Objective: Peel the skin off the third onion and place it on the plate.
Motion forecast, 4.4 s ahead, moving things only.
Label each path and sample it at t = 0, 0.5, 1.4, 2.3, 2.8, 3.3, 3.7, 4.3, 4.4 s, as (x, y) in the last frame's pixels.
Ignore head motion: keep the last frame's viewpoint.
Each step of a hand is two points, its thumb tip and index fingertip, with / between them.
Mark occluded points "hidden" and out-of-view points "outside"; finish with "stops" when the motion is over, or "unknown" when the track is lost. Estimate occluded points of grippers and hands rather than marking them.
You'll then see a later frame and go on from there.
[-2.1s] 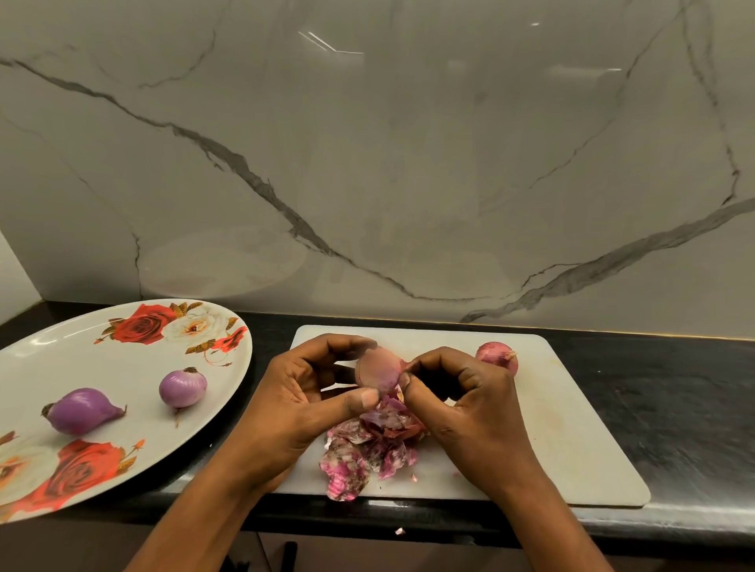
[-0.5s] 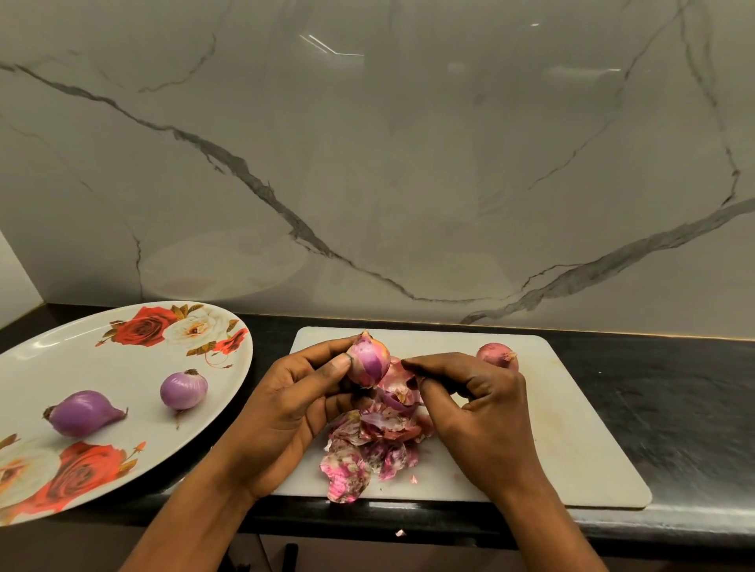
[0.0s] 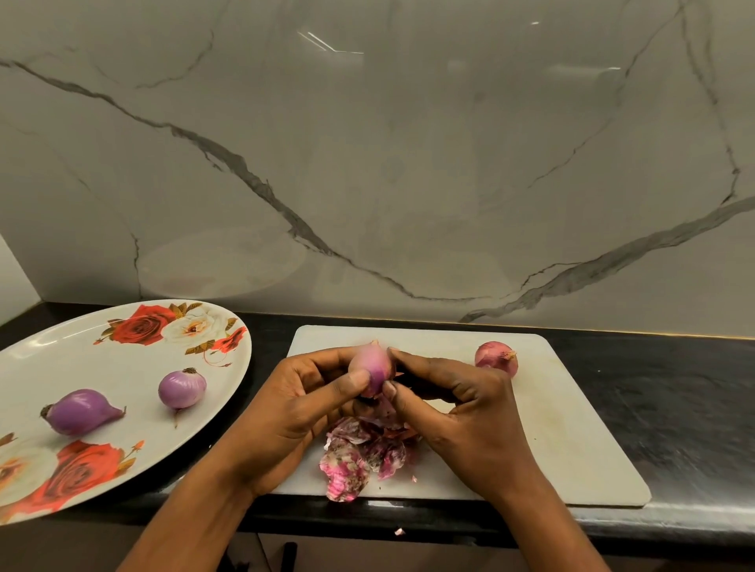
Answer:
left hand: (363, 379)/(380, 353) (360, 378)/(378, 360) (361, 382)/(373, 350) (367, 391)/(378, 356) (363, 386)/(378, 353) (370, 403)/(380, 354) (364, 384)/(375, 348) stops
right hand: (395, 386)/(393, 343) (394, 389)/(395, 347) (401, 380)/(399, 360) (405, 370)/(411, 373) (423, 368)/(412, 355) (413, 367)/(402, 360) (417, 363)/(407, 360) (420, 373)/(397, 333) (413, 370)/(395, 337)

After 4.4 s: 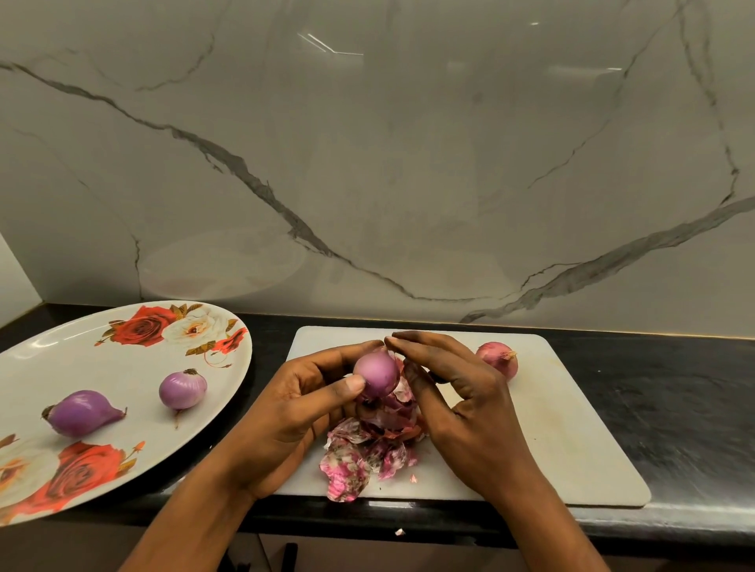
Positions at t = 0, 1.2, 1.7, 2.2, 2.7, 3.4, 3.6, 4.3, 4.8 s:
left hand: (359, 384)/(379, 350) (364, 390)/(373, 348) (352, 364)/(370, 350) (361, 377)/(368, 353) (360, 380)/(366, 362) (362, 379)/(368, 373) (363, 378)/(366, 367) (375, 388)/(369, 365) (373, 392)/(368, 363)
right hand: (413, 371)/(395, 337) (390, 387)/(390, 343) (408, 380)/(408, 347) (395, 387)/(396, 351) (398, 387)/(395, 360) (400, 385)/(394, 369) (400, 386)/(394, 363) (392, 392)/(393, 382) (405, 381)/(406, 376)

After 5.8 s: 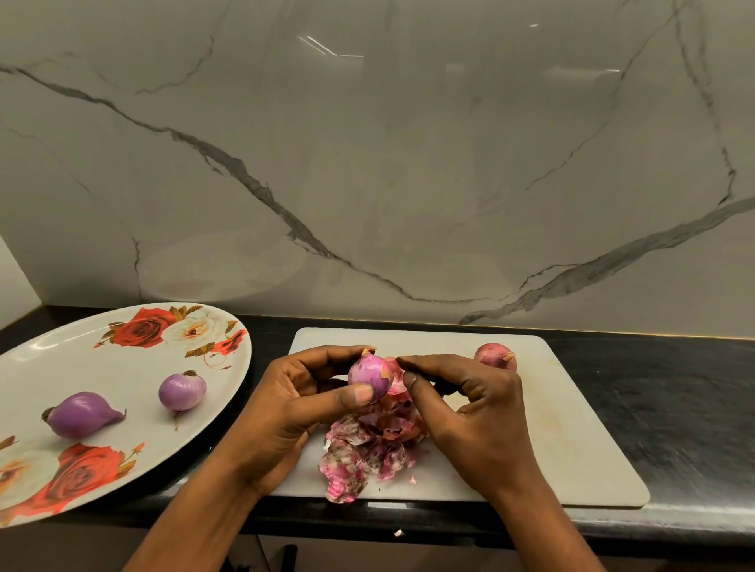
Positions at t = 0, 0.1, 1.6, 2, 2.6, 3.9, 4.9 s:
right hand: (412, 377)/(404, 356) (407, 375)/(399, 357) (410, 372)/(406, 363) (410, 377)/(406, 357) (398, 387)/(395, 354) stops

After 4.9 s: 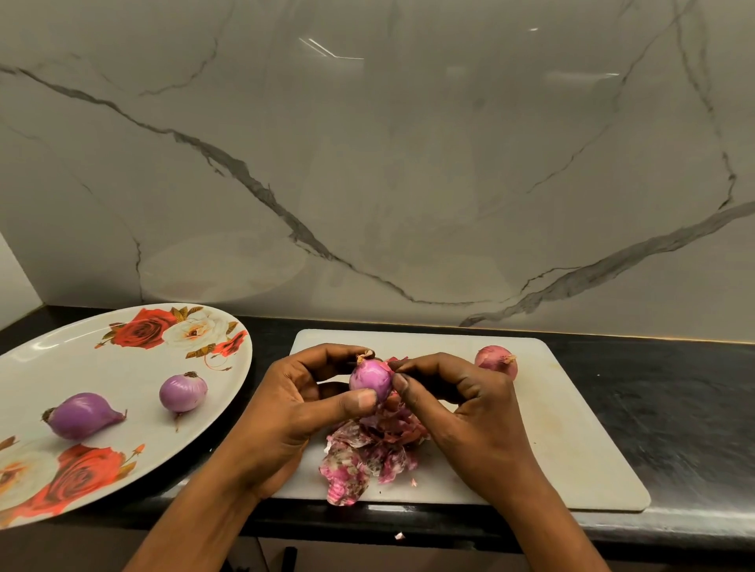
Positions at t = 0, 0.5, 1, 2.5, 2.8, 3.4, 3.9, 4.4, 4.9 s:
left hand: (369, 409)/(372, 357) (363, 388)/(371, 348) (365, 397)/(373, 353) (372, 407)/(378, 358) (369, 407)/(378, 357) (366, 405)/(374, 358) (360, 402)/(368, 352) stops

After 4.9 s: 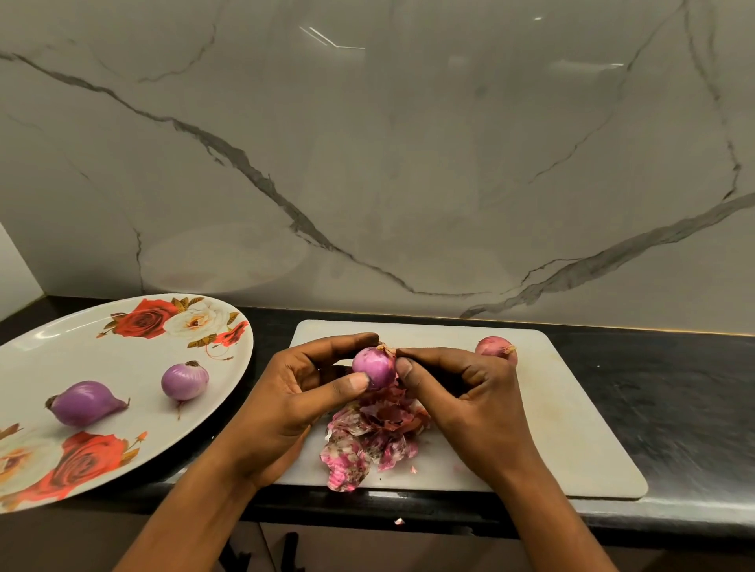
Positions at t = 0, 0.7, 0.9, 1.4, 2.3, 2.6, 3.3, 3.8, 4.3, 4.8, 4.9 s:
left hand: (362, 386)/(370, 340) (370, 387)/(379, 346) (371, 390)/(378, 348) (351, 362)/(365, 337) (363, 368)/(365, 351) (363, 368)/(364, 355) (361, 360)/(363, 357) (361, 359)/(363, 357) (361, 359)/(363, 358) (368, 368)/(362, 362) (368, 368)/(361, 362)
right hand: (407, 369)/(400, 349) (408, 369)/(399, 357) (410, 367)/(401, 357) (409, 370)/(405, 348) (393, 382)/(390, 348) (389, 387)/(388, 347) (389, 389)/(385, 347) (402, 374)/(393, 347) (402, 378)/(393, 351) (391, 384)/(387, 354) (394, 380)/(390, 351)

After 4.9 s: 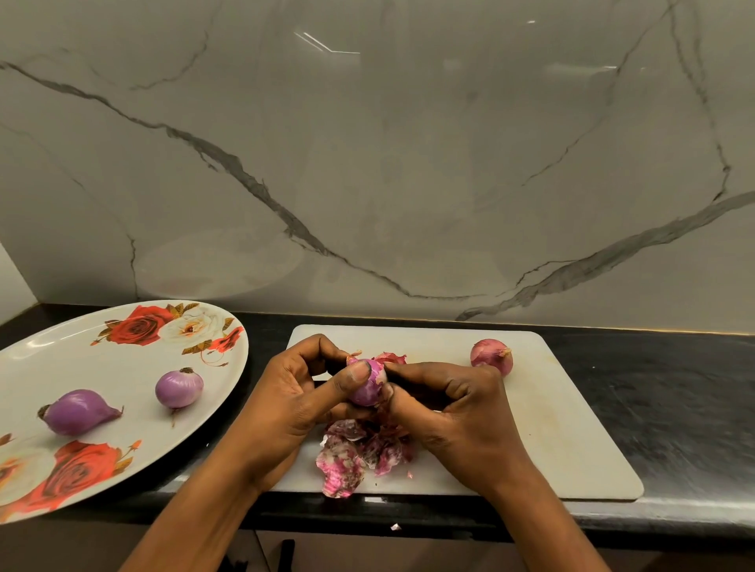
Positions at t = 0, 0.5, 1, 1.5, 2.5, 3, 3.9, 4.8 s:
small red onion: (366, 382) (367, 381) (366, 382) (367, 386) (363, 373) (363, 372) (365, 374) (355, 366)
left hand: (362, 373)/(356, 367) (361, 373)/(357, 366) (358, 374)/(357, 366) (360, 380)/(357, 367) (351, 366)/(357, 354) (353, 368)/(357, 353) (358, 382)/(362, 349) (339, 366)/(357, 335)
right hand: (389, 385)/(384, 356) (400, 381)/(389, 359) (396, 382)/(388, 360) (398, 383)/(390, 366) (402, 374)/(401, 346) (399, 378)/(393, 359) (391, 383)/(390, 351) (419, 366)/(418, 347)

